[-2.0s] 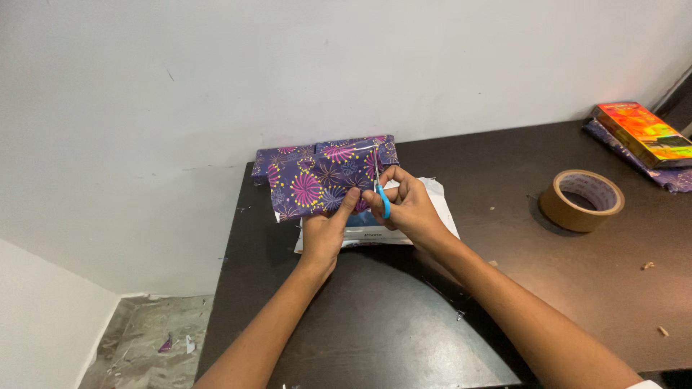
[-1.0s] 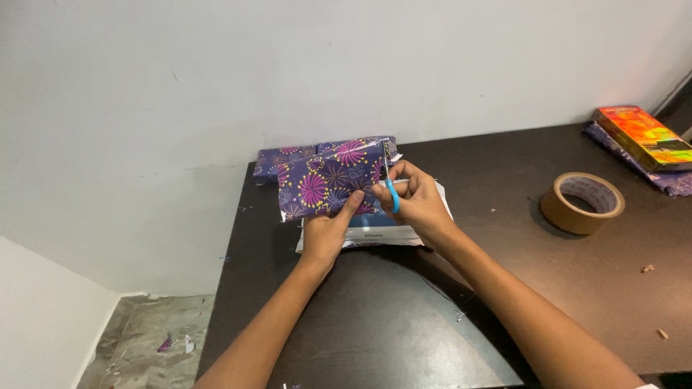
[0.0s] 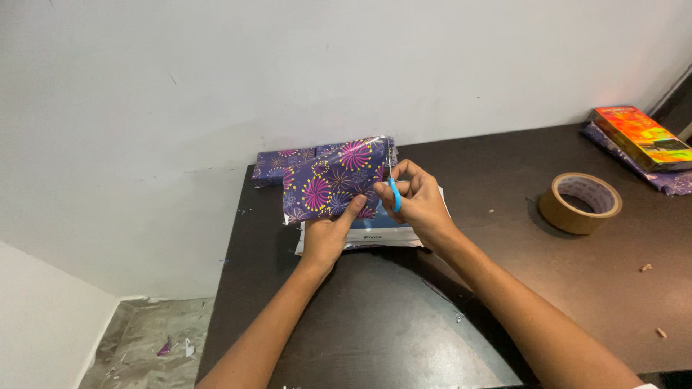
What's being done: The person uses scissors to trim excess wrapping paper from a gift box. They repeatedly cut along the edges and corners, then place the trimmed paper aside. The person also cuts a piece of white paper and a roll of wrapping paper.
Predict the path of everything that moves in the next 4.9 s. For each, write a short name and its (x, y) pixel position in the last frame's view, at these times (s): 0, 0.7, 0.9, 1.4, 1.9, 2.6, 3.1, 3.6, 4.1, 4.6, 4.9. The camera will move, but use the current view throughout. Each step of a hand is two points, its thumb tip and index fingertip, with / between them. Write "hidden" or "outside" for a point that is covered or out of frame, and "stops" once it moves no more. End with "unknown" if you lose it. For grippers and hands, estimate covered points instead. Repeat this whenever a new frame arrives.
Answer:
small blue-handled scissors: (393, 184) (395, 182) (396, 180) (405, 169) (392, 183) (371, 206) (375, 205) (377, 202) (381, 196) (384, 198) (394, 189)
piece of purple firework wrapping paper with white back: (335, 184) (334, 183) (336, 184) (340, 188) (320, 207) (275, 228) (275, 228) (275, 228) (275, 228) (305, 207) (305, 206)
short wrapping paper scrap: hidden hidden hidden (398, 132) (363, 167) (354, 191) (230, 186) hidden hidden hidden hidden
left hand: (361, 199)/(358, 189) (361, 198)/(356, 188) (363, 200)/(359, 190) (367, 203)/(363, 195) (363, 194)/(378, 254) (349, 183)/(347, 176) (222, 179)/(217, 175) (208, 196)/(196, 183) (282, 179)/(275, 188) (335, 201)/(300, 166) (343, 202)/(323, 170)
right hand: (376, 184)/(391, 182) (380, 182)/(390, 181) (380, 179)/(390, 180) (389, 170)/(403, 170) (385, 186)/(405, 172) (372, 208)/(379, 200) (365, 206)/(384, 198) (366, 205)/(383, 192) (370, 201)/(390, 188) (367, 201)/(384, 192) (371, 198)/(386, 196)

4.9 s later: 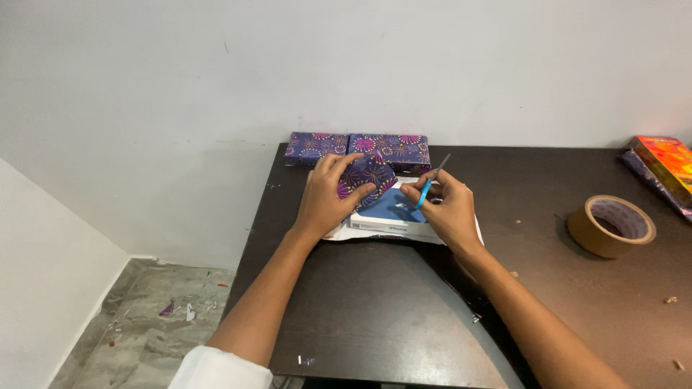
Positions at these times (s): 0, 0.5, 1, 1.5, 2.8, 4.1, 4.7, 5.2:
small blue-handled scissors: (428, 185) (449, 187) (412, 208) (401, 204) (401, 206) (406, 205) (406, 205) (411, 201)
piece of purple firework wrapping paper with white back: (364, 179) (410, 152) (382, 152) (360, 144) (356, 141) (371, 145) (374, 145) (382, 148)
left hand: (376, 190)/(361, 156) (387, 179)/(369, 157) (387, 182)/(392, 178) (386, 176)/(381, 173) (386, 175)/(383, 172) (393, 186)/(390, 182) (392, 187)/(389, 183) (398, 192)/(395, 186)
right hand: (403, 191)/(418, 191) (425, 178)/(440, 176) (399, 202)/(403, 191) (379, 209)/(398, 207) (386, 211)/(398, 213) (390, 204)/(397, 212) (389, 206)/(402, 212) (397, 196)/(399, 209)

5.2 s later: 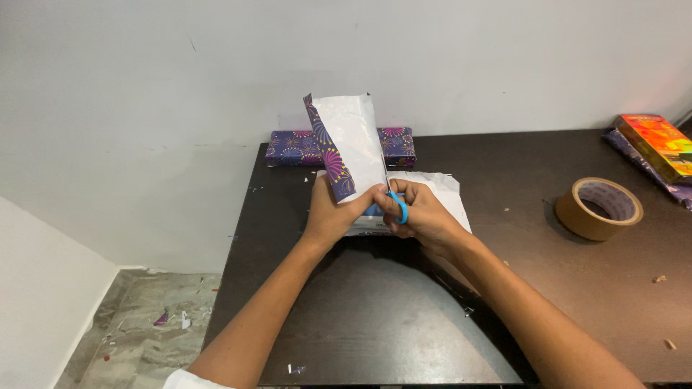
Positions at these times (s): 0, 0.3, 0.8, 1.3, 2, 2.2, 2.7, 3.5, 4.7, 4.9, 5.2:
small blue-handled scissors: (394, 196) (394, 195) (396, 193) (395, 192) (398, 190) (397, 190) (397, 191) (402, 185) (413, 177) (414, 176) (419, 173)
piece of purple firework wrapping paper with white back: (347, 146) (346, 146) (349, 148) (350, 149) (354, 147) (354, 147) (354, 148) (366, 155) (380, 162) (381, 162) (387, 167)
left hand: (379, 187)/(376, 181) (380, 187)/(378, 181) (380, 191)/(377, 183) (383, 193)/(378, 185) (373, 180)/(374, 193) (377, 180)/(375, 194) (376, 180)/(376, 196) (382, 189)/(385, 197) (394, 197)/(387, 212) (395, 196)/(388, 213) (397, 199)/(386, 218)
right hand: (378, 192)/(383, 204) (378, 192)/(382, 204) (382, 190)/(385, 203) (382, 190)/(387, 200) (383, 184)/(387, 199) (383, 187)/(385, 199) (381, 185)/(383, 200) (387, 178)/(387, 195) (398, 169)/(395, 186) (398, 169)/(398, 184) (405, 163)/(403, 180)

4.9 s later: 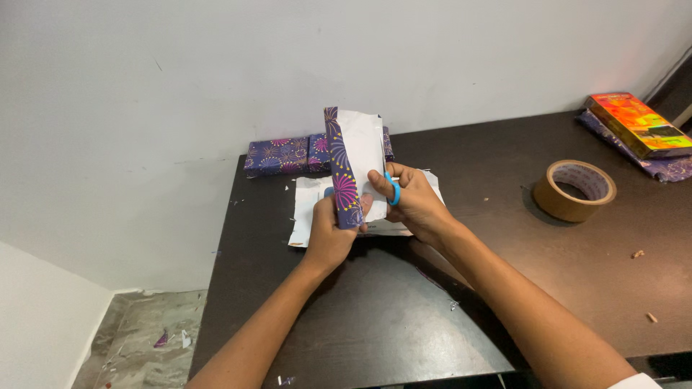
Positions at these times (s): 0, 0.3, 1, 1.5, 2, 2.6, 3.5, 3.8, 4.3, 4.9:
small blue-handled scissors: (388, 176) (393, 173) (399, 168) (402, 167) (414, 157) (388, 182) (390, 188) (395, 182) (400, 178) (402, 176)
piece of purple firework wrapping paper with white back: (356, 165) (362, 169) (369, 172) (369, 173) (372, 174) (348, 197) stops
long thin wrapping paper strip: hidden hidden hidden hidden (412, 136) (370, 167) (264, 166) (220, 176) (219, 182) hidden
left hand: (371, 198)/(368, 215) (374, 201)/(366, 220) (380, 205)/(370, 226) (379, 206)/(367, 229) (377, 206)/(366, 228) (381, 202)/(367, 218) (246, 161)/(237, 162) (189, 187)/(189, 184) (194, 180)/(197, 181) (256, 166)/(247, 157)
right hand: (371, 171)/(375, 186) (377, 165)/(379, 181) (386, 159)/(384, 178) (388, 157)/(395, 176) (402, 148)/(413, 168) (376, 185)/(403, 179) (371, 193)/(396, 184) (375, 186)/(398, 181) (378, 177)/(402, 173) (379, 177)/(403, 174)

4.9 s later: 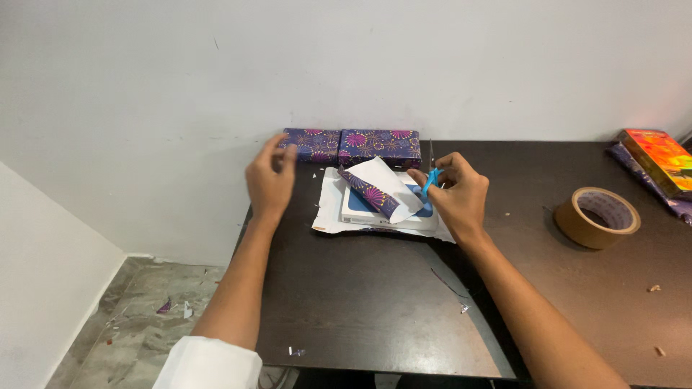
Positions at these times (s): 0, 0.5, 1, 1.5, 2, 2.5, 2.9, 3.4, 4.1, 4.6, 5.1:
small blue-handled scissors: (432, 175) (415, 190) (420, 189) (416, 193) (429, 174) (407, 194) (425, 175) (398, 194) (388, 195) (393, 200) (391, 203)
piece of purple firework wrapping paper with white back: (379, 190) (376, 168) (363, 145) (334, 148) (353, 171) (346, 165) (376, 158) (394, 140) (382, 123) (363, 115) (359, 118)
left hand: (293, 145)/(285, 135) (354, 182)/(348, 174) (377, 170)/(383, 180) (368, 165)/(373, 170) (381, 177)/(382, 181) (368, 178)/(368, 177) (359, 179)/(350, 161) (385, 172)/(388, 167) (360, 150)/(377, 158) (364, 166)/(367, 142) (360, 164)/(365, 142)
right hand: (411, 173)/(434, 173) (390, 195)/(411, 186) (406, 181)/(409, 171) (386, 195)/(393, 171) (405, 167)/(401, 178) (380, 199)/(396, 200) (404, 174)/(429, 177) (378, 209)/(410, 198) (380, 215)/(391, 195) (390, 208)/(404, 208) (387, 212)/(405, 211)

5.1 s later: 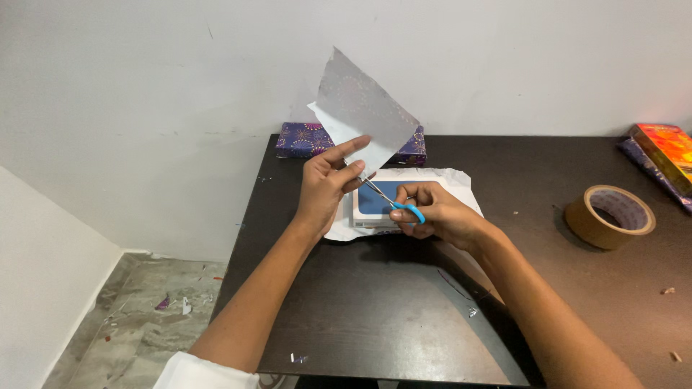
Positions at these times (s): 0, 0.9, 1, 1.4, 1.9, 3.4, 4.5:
piece of purple firework wrapping paper with white back: (361, 115) (371, 119) (370, 119) (368, 117) (367, 123) (379, 127) (383, 130)
left hand: (362, 163)/(367, 139) (363, 165)/(376, 144) (363, 164)/(377, 141) (358, 162)/(374, 141) (349, 160)/(367, 142) (352, 167)/(379, 143) (354, 171)/(382, 148)
right hand: (390, 214)/(409, 212) (388, 210)/(403, 213) (386, 209)/(400, 214) (385, 205)/(397, 212) (386, 213)/(400, 217) (388, 203)/(396, 209) (388, 203)/(395, 208)

